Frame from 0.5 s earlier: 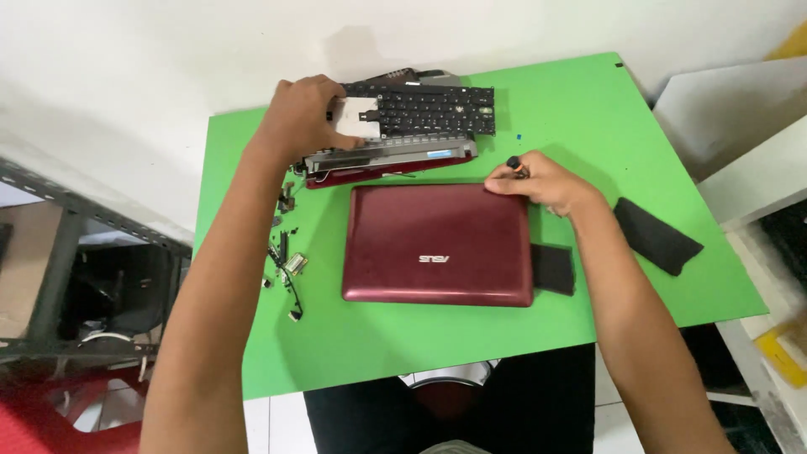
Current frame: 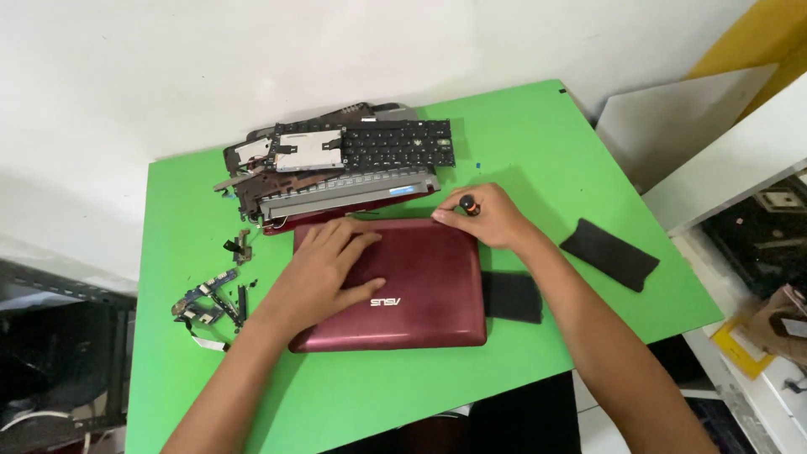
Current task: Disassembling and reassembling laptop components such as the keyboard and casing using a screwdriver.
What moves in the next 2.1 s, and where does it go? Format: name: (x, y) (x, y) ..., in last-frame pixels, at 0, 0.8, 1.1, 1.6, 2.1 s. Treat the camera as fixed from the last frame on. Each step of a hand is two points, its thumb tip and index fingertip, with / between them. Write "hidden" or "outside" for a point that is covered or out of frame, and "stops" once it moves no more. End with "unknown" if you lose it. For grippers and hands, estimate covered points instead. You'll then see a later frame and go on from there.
maroon ASUS laptop: (391, 284) (380, 302) (378, 301) (373, 293) (383, 283)
black-handled screwdriver: (469, 206) (457, 212) (469, 202) (469, 233) (455, 215)
left hand: (382, 283)/(379, 239) (382, 294)/(364, 236) (382, 293)/(363, 234) (384, 289)/(364, 229) (400, 353)/(418, 278)
right hand: (435, 215)/(430, 214) (434, 212)/(434, 211) (444, 202)/(447, 204) (441, 193)/(424, 208) (427, 208)/(421, 208)

